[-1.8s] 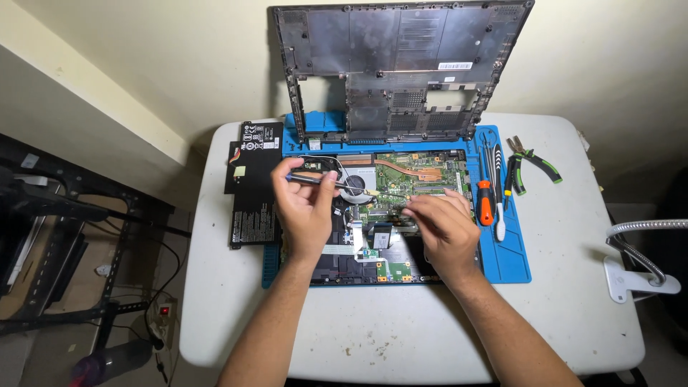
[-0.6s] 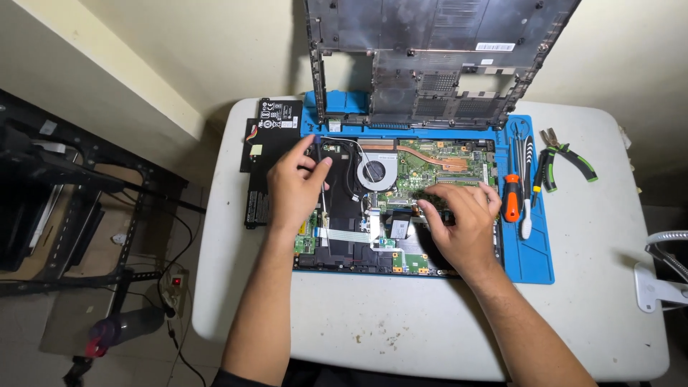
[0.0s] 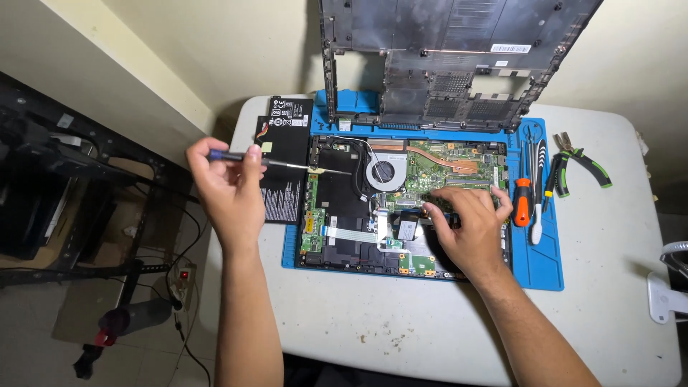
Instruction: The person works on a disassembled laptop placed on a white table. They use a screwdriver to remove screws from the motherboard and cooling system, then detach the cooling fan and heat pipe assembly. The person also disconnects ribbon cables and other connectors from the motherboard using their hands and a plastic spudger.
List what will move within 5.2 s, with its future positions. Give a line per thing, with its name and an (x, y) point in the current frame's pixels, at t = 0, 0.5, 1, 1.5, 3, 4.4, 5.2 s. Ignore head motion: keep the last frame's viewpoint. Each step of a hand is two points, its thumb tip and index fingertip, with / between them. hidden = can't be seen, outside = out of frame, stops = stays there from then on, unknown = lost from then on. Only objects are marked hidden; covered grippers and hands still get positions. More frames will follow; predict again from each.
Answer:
blue-handled screwdriver: (274, 162) (318, 223) (340, 228) (336, 237) stops
left hand: (252, 148)/(224, 145) (318, 233)/(303, 248) (337, 247)/(337, 241) (376, 199)/(367, 179) (397, 198)/(402, 136) (398, 194)/(403, 141) (346, 187)/(366, 187)
right hand: (429, 203)/(433, 196) (425, 207)/(432, 200) (425, 209)/(432, 201) (442, 198)/(449, 181) (484, 178)/(487, 170) (477, 177)/(482, 171) (478, 177)/(482, 171)

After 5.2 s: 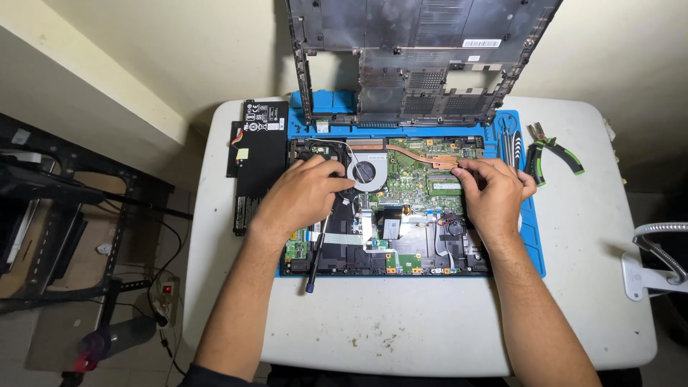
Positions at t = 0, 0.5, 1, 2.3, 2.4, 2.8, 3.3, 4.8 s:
blue-handled screwdriver: (320, 242) (320, 242) (320, 242) (304, 205) (291, 200) (334, 203) (370, 137) (392, 142)
left hand: (327, 191)/(347, 189) (321, 189)/(337, 193) (332, 193)/(340, 192) (293, 230)/(293, 233) (282, 220)/(282, 223) (316, 207)/(302, 174) (376, 140)/(378, 138) (401, 149)/(408, 149)

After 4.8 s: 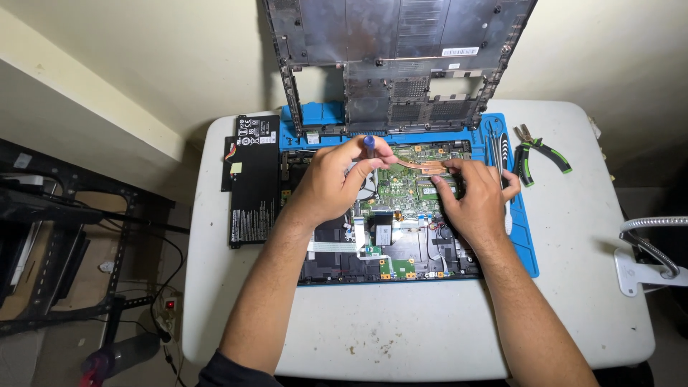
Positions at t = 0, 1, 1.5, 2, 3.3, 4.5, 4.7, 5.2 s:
left hand: (382, 159)/(389, 158) (405, 169)/(394, 158) (397, 156)/(388, 170) (395, 151)/(390, 163) (389, 151)/(384, 161) (386, 156)/(384, 163) (393, 147)/(389, 156) (390, 146)/(383, 157)

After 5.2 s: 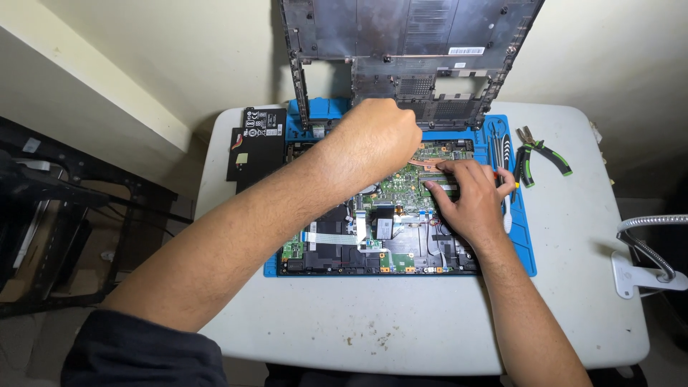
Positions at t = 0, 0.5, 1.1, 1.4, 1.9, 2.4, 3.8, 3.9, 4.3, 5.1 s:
blue-handled screwdriver: hidden hidden hidden (367, 147) (364, 193) (369, 190) (368, 199) (369, 203) (367, 199) (314, 207)
left hand: (394, 138)/(387, 149) (403, 138)/(394, 150) (390, 142)/(385, 155) (340, 131)/(325, 147) (334, 189)/(336, 202) (343, 194)/(343, 198) (360, 212)/(360, 206) (363, 218)/(364, 214) (348, 216)/(352, 212) (321, 232)/(311, 219)
right hand: (431, 184)/(440, 170) (432, 184)/(441, 170) (431, 183)/(441, 169) (432, 179)/(440, 166) (419, 193)/(417, 183) (423, 194)/(424, 195) (406, 205)/(408, 200) (406, 205)/(408, 202) (401, 212)/(416, 185) (404, 205)/(409, 197)

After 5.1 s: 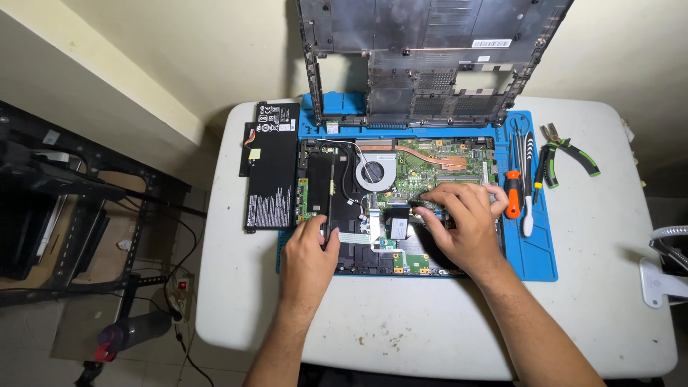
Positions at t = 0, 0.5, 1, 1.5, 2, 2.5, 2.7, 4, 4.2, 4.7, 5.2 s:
cooling fan with copper heat pipe: (383, 168) (383, 168) (383, 168) (383, 165) (413, 152) (413, 152) (413, 152) (413, 152) (413, 152) (413, 152) (383, 166)
left hand: (333, 232)/(324, 218) (354, 201)/(343, 179) (384, 200)/(389, 144) (382, 195)/(387, 146) (393, 186)/(400, 163) (402, 180)/(399, 176) (403, 180)/(398, 176) (399, 177)/(398, 173) (399, 177)/(398, 173) (395, 178)/(392, 175) (386, 195)/(388, 135)
right hand: (420, 206)/(425, 198) (416, 207)/(420, 193) (446, 191)/(452, 178) (440, 190)/(447, 177) (436, 193)/(442, 181) (435, 194)/(441, 181) (434, 194)/(441, 181) (417, 203)/(417, 184) stops

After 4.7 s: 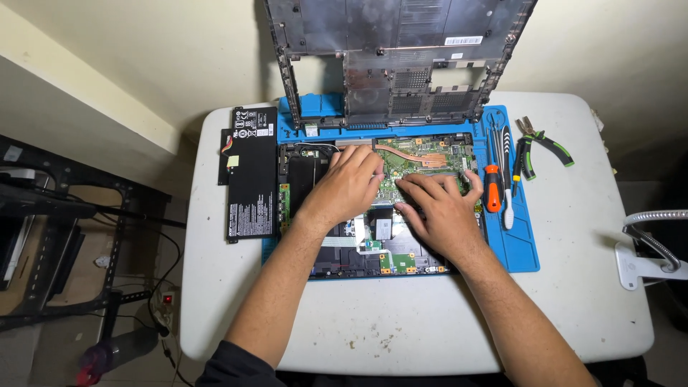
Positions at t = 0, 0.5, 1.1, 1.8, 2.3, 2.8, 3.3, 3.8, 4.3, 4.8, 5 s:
cooling fan with copper heat pipe: (389, 149) (365, 167) (364, 165) (344, 134) (229, 146) (233, 173) (239, 177) stops
wide black ribbon cable with label: (383, 226) (383, 226) (383, 226) (383, 226) (383, 226) (383, 226) (383, 226) (383, 226) (385, 255) stops
left hand: (378, 179)/(374, 177) (369, 197)/(367, 136) (368, 192)/(361, 142) (308, 150)/(335, 109) (162, 151)/(228, 121) (197, 164)/(233, 162) (222, 166)/(230, 178) (230, 178)/(215, 171) (240, 177)/(227, 170) (304, 216)/(287, 233) (323, 230)/(302, 242)
right hand: (399, 202)/(399, 183) (399, 202)/(400, 182) (399, 203)/(399, 182) (398, 205)/(399, 193) (398, 207)/(398, 192) (396, 206)/(396, 192) (395, 205)/(394, 191) (395, 206)/(395, 191) (376, 250)/(382, 203) (378, 261)/(390, 206) (379, 261)/(388, 206)

